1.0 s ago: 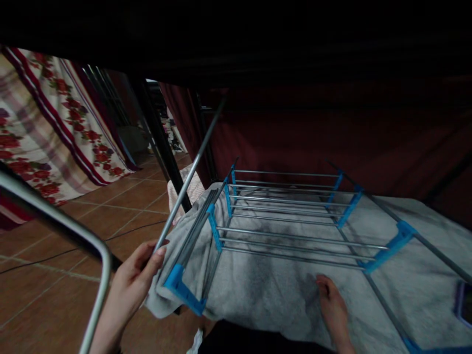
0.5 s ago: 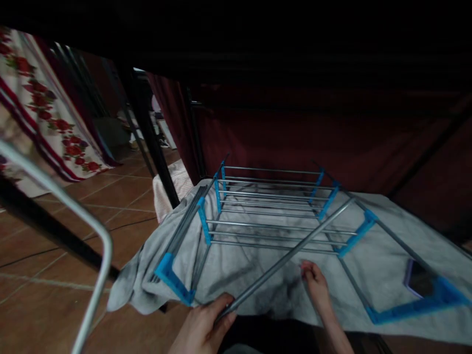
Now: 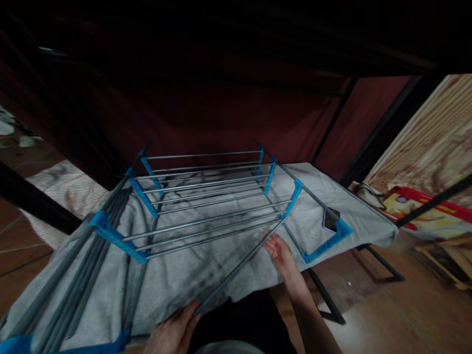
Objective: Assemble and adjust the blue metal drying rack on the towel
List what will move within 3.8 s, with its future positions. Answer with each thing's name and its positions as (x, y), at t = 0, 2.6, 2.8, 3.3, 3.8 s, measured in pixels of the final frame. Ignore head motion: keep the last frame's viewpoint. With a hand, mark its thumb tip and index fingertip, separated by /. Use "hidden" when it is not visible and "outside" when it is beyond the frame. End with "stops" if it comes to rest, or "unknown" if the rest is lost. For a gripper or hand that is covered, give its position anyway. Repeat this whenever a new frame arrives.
silver metal rod: (243, 263) (237, 254) (237, 254) (239, 254) (234, 252)
left hand: (192, 317)/(202, 306) (197, 271)/(202, 266) (196, 271)/(201, 267) (195, 271)/(199, 269) (180, 271)/(185, 266)
right hand: (273, 237)/(271, 235) (276, 241)/(279, 242) stops

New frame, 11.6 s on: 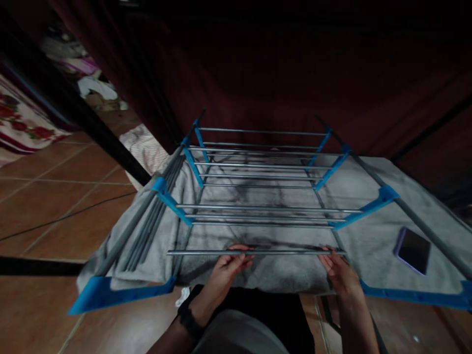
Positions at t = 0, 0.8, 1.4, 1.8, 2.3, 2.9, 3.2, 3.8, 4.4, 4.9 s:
silver metal rod: (257, 253) (240, 231) (231, 221) (246, 181) (282, 231) (268, 245) (264, 245) (261, 245) stops
left hand: (245, 255)/(246, 251) (258, 239)/(262, 224) (242, 227)/(238, 200) (245, 218)/(249, 199) (269, 241)/(280, 227) (269, 250)/(278, 241) (270, 251)/(276, 242) (260, 248)/(265, 242) (240, 249)/(242, 246) (224, 256)/(228, 252)
right hand: (329, 252)/(331, 251) (310, 248)/(313, 248) (290, 250)/(286, 249) (297, 249)/(295, 247) (303, 247)/(300, 245) (308, 247)/(308, 248) (316, 250)/(318, 247) (325, 244)/(323, 242) (329, 241)/(328, 240) (330, 239)/(328, 240)

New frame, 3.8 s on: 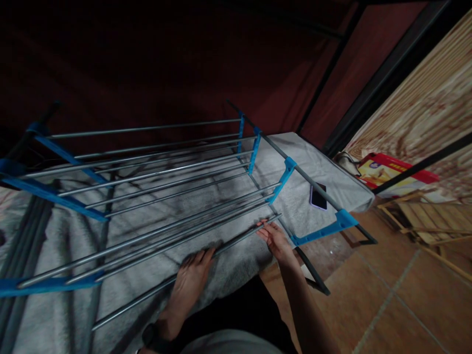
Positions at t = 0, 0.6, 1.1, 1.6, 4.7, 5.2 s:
left hand: (208, 260)/(215, 249) (185, 274)/(188, 269) (166, 294)/(173, 284) (162, 294)/(165, 282) (146, 303)/(151, 289) (139, 308)/(145, 292)

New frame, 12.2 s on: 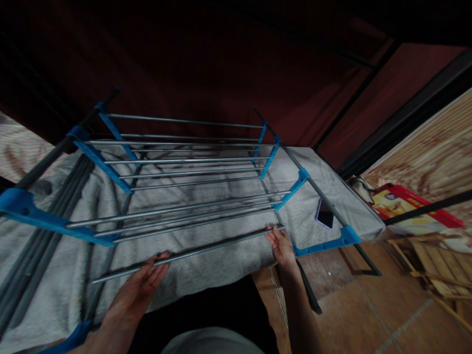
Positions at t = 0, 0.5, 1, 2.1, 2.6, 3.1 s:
silver metal rod: (199, 251) (201, 251) (200, 250) (213, 248) (216, 247) (218, 245)

